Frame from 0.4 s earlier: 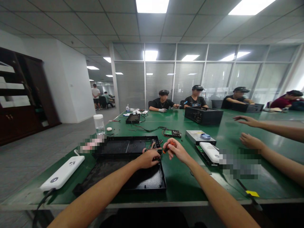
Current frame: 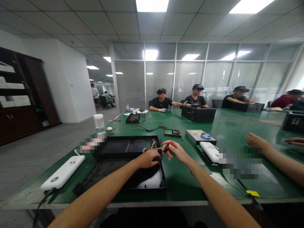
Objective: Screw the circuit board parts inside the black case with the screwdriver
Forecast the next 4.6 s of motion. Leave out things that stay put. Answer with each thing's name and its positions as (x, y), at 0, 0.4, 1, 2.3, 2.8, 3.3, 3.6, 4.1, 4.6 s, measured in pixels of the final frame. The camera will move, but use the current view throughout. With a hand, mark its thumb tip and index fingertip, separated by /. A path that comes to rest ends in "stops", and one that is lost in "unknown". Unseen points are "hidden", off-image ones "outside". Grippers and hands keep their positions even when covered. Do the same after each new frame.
orange-handled screwdriver: (164, 151) (164, 153) (165, 152) (165, 151) (178, 149) (182, 132) (160, 148) (160, 183) hidden
black case half with ribbon cables: (128, 146) (128, 146) (128, 146) (128, 146) (128, 146) (128, 146) (127, 147) (129, 144) (122, 159)
black case half with small gold circuit board: (125, 174) (125, 174) (125, 174) (125, 174) (125, 174) (125, 174) (125, 174) (129, 174) (138, 140)
left hand: (158, 164)/(160, 161) (158, 163)/(160, 160) (157, 162)/(161, 160) (158, 162)/(160, 159) (159, 167)/(161, 167) (148, 146)/(146, 142) (135, 152)/(132, 149) (137, 152)/(138, 149) (134, 178)/(134, 173)
right hand: (169, 146)/(164, 145) (167, 148)/(166, 150) (167, 149)/(165, 152) (167, 146)/(168, 144) (185, 135)/(180, 139) (189, 134)/(185, 139) (159, 159)/(159, 159) (168, 188)/(169, 187) (165, 152)/(161, 147)

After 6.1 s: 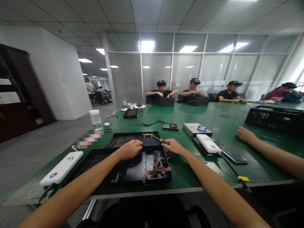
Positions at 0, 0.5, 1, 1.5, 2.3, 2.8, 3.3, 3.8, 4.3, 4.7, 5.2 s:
orange-handled screwdriver: (161, 141) (160, 141) (161, 141) (163, 138) (164, 134) (164, 144) (164, 144) (164, 144) (155, 141) stops
left hand: (140, 150)/(141, 151) (141, 149)/(142, 148) (144, 150)/(146, 152) (153, 151)/(155, 152) (151, 152)/(153, 152) (152, 152)/(154, 152) (152, 153)/(154, 152) (152, 153)/(154, 153) (151, 154)/(152, 153) stops
right hand: (163, 145)/(166, 149) (160, 146)/(163, 149) (160, 146)/(162, 148) (162, 142)/(165, 145) (171, 134)/(170, 135) (171, 141)/(169, 141) (171, 141)/(170, 141) (171, 141)/(169, 141) (155, 137)/(156, 132) (151, 135)/(156, 133) (152, 136)/(157, 134)

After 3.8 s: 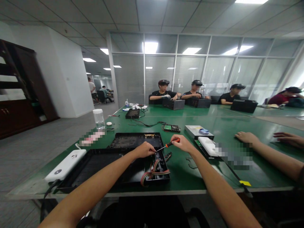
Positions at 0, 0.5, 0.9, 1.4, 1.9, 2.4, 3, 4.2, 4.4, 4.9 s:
orange-handled screwdriver: (167, 145) (158, 142) (157, 142) (157, 143) (174, 131) (176, 140) (178, 192) (170, 147) (180, 138) (174, 141)
black case half with ribbon cables: (122, 168) (122, 168) (122, 168) (122, 168) (122, 168) (122, 168) (131, 173) (133, 140) stops
black case half with small gold circuit board: (136, 141) (136, 141) (136, 141) (136, 141) (136, 141) (136, 141) (136, 140) (129, 164) stops
left hand: (155, 154)/(157, 154) (154, 154)/(155, 154) (153, 154)/(155, 154) (153, 155)/(154, 154) (152, 152)/(154, 153) (142, 159)/(141, 154) (140, 149)/(140, 147) (132, 185)/(131, 183) (134, 185)/(132, 181) (163, 156)/(164, 156)
right hand: (173, 143)/(172, 143) (159, 138)/(160, 133) (155, 136)/(159, 134) (155, 137)/(161, 135) (181, 134)/(179, 138) (170, 141)/(172, 148) (183, 189)/(179, 188) (172, 147)/(167, 142) (177, 140)/(178, 143) (171, 142)/(172, 146)

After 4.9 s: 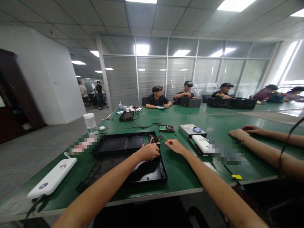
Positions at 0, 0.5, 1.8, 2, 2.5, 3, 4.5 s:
orange-handled screwdriver: (169, 141) (168, 140) (167, 132) (167, 139) (169, 141) (167, 143) (159, 143)
right hand: (166, 143)/(168, 147) (165, 142)/(167, 146) (170, 139)/(170, 135) (173, 132)/(172, 133) (174, 131)/(174, 135) (172, 134)/(172, 137) (157, 139)/(162, 137)

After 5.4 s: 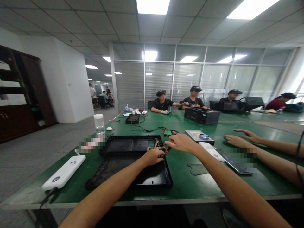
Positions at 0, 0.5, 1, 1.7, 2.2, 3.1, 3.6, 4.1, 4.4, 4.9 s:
orange-handled screwdriver: (168, 149) (177, 143) (177, 143) (174, 133) (161, 179) (157, 155) (175, 144) (168, 148) stops
black case half with ribbon cables: (132, 146) (132, 146) (132, 146) (132, 146) (132, 145) (139, 142) (131, 171) (127, 168) (125, 171) (125, 172)
black case half with small gold circuit board: (131, 172) (131, 172) (131, 172) (131, 172) (130, 171) (139, 153) (139, 144) stops
left hand: (163, 160)/(164, 158) (163, 159)/(165, 157) (164, 157)/(165, 158) (157, 145)/(160, 142) (141, 152)/(138, 153) (144, 154)/(145, 151) (134, 194)/(137, 189) (144, 152)/(141, 150) (142, 154)/(140, 153) (158, 158)/(163, 159)
right hand: (167, 143)/(172, 144) (185, 138)/(184, 143) (184, 138)/(183, 142) (181, 138)/(179, 138) (163, 182)/(161, 179) (159, 157)/(160, 153) (173, 146)/(175, 149) (167, 150)/(169, 154) stops

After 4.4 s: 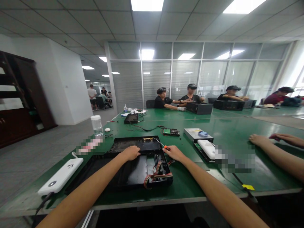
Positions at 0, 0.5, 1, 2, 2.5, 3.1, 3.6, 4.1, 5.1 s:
left hand: (140, 154)/(138, 153) (156, 157)/(161, 158) (153, 149)/(154, 150) (135, 154)/(136, 156) (143, 159)/(142, 161) (151, 154)/(151, 155) (158, 154)/(160, 155) stops
right hand: (164, 149)/(167, 153) (164, 148)/(167, 152) (164, 148)/(166, 152) (164, 149)/(167, 152) (164, 149)/(167, 153) (164, 149)/(167, 153) (164, 149)/(168, 152) (165, 149)/(168, 152) (175, 135)/(174, 139)

